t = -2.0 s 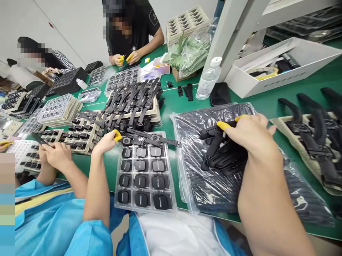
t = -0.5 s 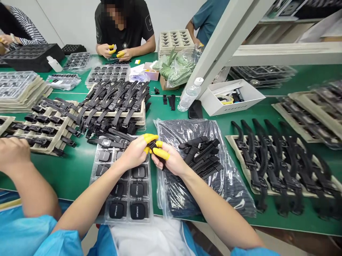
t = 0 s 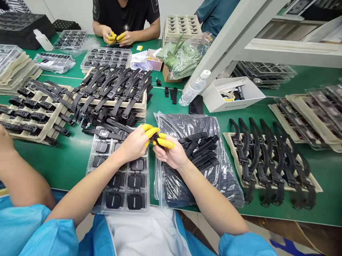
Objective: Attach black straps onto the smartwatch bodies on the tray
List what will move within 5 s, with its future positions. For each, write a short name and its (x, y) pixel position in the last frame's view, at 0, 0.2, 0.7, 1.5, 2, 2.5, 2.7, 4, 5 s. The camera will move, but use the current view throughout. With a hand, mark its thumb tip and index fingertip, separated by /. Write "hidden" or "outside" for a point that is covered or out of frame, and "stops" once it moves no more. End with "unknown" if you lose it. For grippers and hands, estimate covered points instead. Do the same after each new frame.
black smartwatch body: (154, 138) (155, 138) (152, 137) (152, 137) (154, 137) (154, 139) (153, 138) (149, 136) (136, 146)
pair of black watch straps: (161, 146) (162, 145) (162, 146) (160, 150) (163, 148) (163, 149) (162, 150) (156, 142) (155, 153)
left hand: (147, 139)/(160, 131) (152, 142)/(162, 130) (152, 142)/(156, 131) (147, 142)/(161, 134) (150, 142)/(161, 130) (152, 144)/(160, 135) (151, 147)/(156, 137) (144, 139)/(152, 125) (114, 150)/(115, 150)
right hand: (157, 139)/(158, 142) (159, 138)/(160, 142) (159, 138)/(158, 141) (153, 143)/(155, 146) (157, 138)/(159, 143) (157, 139)/(159, 144) (154, 141)/(158, 144) (157, 141)/(156, 142) (194, 138)/(195, 134)

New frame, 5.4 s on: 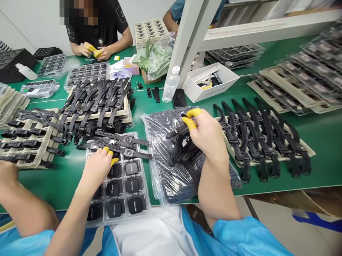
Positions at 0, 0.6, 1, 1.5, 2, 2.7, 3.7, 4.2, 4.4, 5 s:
black smartwatch body: hidden (133, 138) (136, 142) (137, 143) (138, 144) (130, 145) (136, 146) (140, 143) (139, 143) (141, 147)
pair of black watch straps: (179, 129) (148, 143) (149, 159) (148, 153) (146, 151) (150, 155) (144, 157) (147, 150) stops
left hand: (111, 158)/(110, 160) (138, 136)/(134, 135) (131, 146)/(143, 135) (132, 146)/(142, 134) (137, 150)/(143, 139) (140, 149)/(136, 146) (133, 148)/(142, 136) (136, 148)/(143, 135) (137, 149)/(144, 136) (138, 152)/(144, 142)
right hand: (185, 120)/(184, 119) (144, 146)/(151, 137) (138, 148)/(139, 154) (140, 145)/(142, 151) (140, 144)/(144, 151) (140, 144)/(140, 152) (137, 151)/(139, 154) (141, 144)/(146, 147) (141, 144)/(146, 147) (140, 147)/(146, 150)

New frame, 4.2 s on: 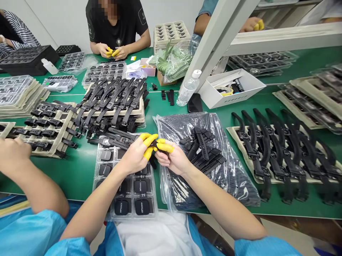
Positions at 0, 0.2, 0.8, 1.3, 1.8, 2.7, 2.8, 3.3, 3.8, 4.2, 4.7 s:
black smartwatch body: (153, 144) (153, 143) (154, 147) (153, 145) (126, 151) (123, 153) (123, 153) (123, 153) hidden hidden hidden
pair of black watch straps: (161, 151) (161, 151) (161, 154) (163, 152) (139, 154) (136, 158) (136, 158) (136, 158) hidden hidden hidden
black smartwatch body: (106, 155) (106, 155) (106, 155) (106, 155) hidden hidden hidden (101, 153) (144, 139) (146, 144) (146, 145)
pair of black watch straps: hidden hidden hidden hidden hidden (196, 137) (194, 136) (198, 128) (157, 151) (157, 156) (157, 154)
left hand: (149, 148)/(158, 136) (151, 149)/(159, 137) (151, 152)/(158, 143) (153, 151)/(161, 138) (108, 148)/(114, 148) (102, 160)/(105, 157) (103, 159)/(104, 158) (99, 158)/(102, 154) (143, 144)/(148, 135) (141, 148)/(152, 138) (142, 148)/(151, 138)
right hand: (156, 144)/(160, 148) (157, 144)/(160, 148) (154, 147)/(159, 151) (157, 144)/(159, 149) (145, 157)/(144, 159) (194, 131)/(202, 132) (193, 132)/(201, 133) (205, 114)/(202, 119) (151, 140)/(152, 144) (149, 147)/(150, 151) (151, 145)/(153, 150)

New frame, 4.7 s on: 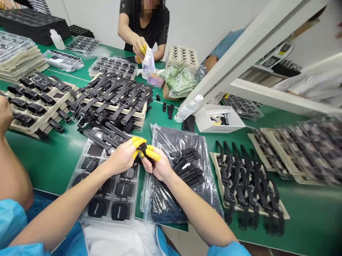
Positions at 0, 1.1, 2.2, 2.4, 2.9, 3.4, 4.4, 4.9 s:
black smartwatch body: (142, 147) (143, 147) (141, 147) (139, 145) (120, 131) (135, 143) (141, 147) (138, 149)
pair of black watch straps: (150, 159) (151, 158) (148, 159) (151, 157) (139, 154) (144, 156) (148, 158) (143, 159)
left hand: (136, 149)/(148, 141) (139, 151)/(149, 140) (138, 149)/(146, 145) (139, 149)/(142, 138) (125, 132)/(122, 129) (142, 144)/(141, 136) (137, 152)/(148, 140) (136, 155)/(144, 144)
right hand: (148, 148)/(147, 154) (148, 147)/(148, 153) (146, 147)/(143, 154) (150, 144)/(146, 151) (142, 150)/(138, 158) (146, 148)/(142, 152) (143, 148)/(143, 154) (139, 151)/(140, 154)

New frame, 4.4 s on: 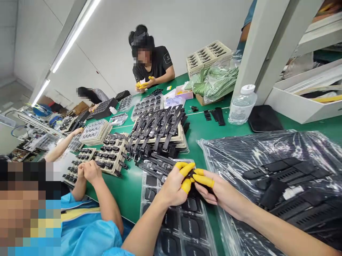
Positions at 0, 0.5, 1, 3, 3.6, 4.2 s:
black smartwatch body: (190, 174) (189, 176) (194, 178) (150, 177) stops
pair of black watch straps: (204, 186) (199, 188) (204, 190) (159, 182) stops
black smartwatch body: (190, 205) (190, 205) (190, 205) (190, 205) (187, 191) (182, 175)
pair of black watch straps: hidden hidden hidden (281, 162) (275, 148) (211, 183)
left hand: (188, 180)/(195, 164) (190, 184)/(195, 169) (189, 181)/(198, 172) (179, 207)/(182, 202) (184, 203)/(187, 196) (184, 182)/(186, 175)
right hand: (190, 175)/(195, 181) (189, 179)/(193, 182) (189, 179)/(195, 181) (287, 163)/(289, 157) (265, 150)/(271, 144) (203, 173)/(202, 177)

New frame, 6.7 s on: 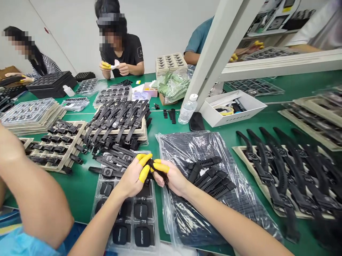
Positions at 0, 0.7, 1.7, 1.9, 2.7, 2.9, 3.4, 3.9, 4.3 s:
left hand: (147, 167)/(153, 156) (149, 170)/(154, 160) (153, 174)/(154, 163) (152, 175)/(154, 166) (151, 173)/(155, 163) (150, 174)/(154, 165) (151, 174)/(154, 166) (148, 170)/(155, 164) (147, 169)/(153, 162)
right hand: (153, 163)/(156, 171) (154, 164)/(158, 173) (151, 167)/(159, 182) (150, 169)/(158, 181) (153, 165)/(160, 179) (152, 166)/(160, 180) (151, 169)/(159, 181) (150, 165)/(153, 172) (151, 163)/(152, 169)

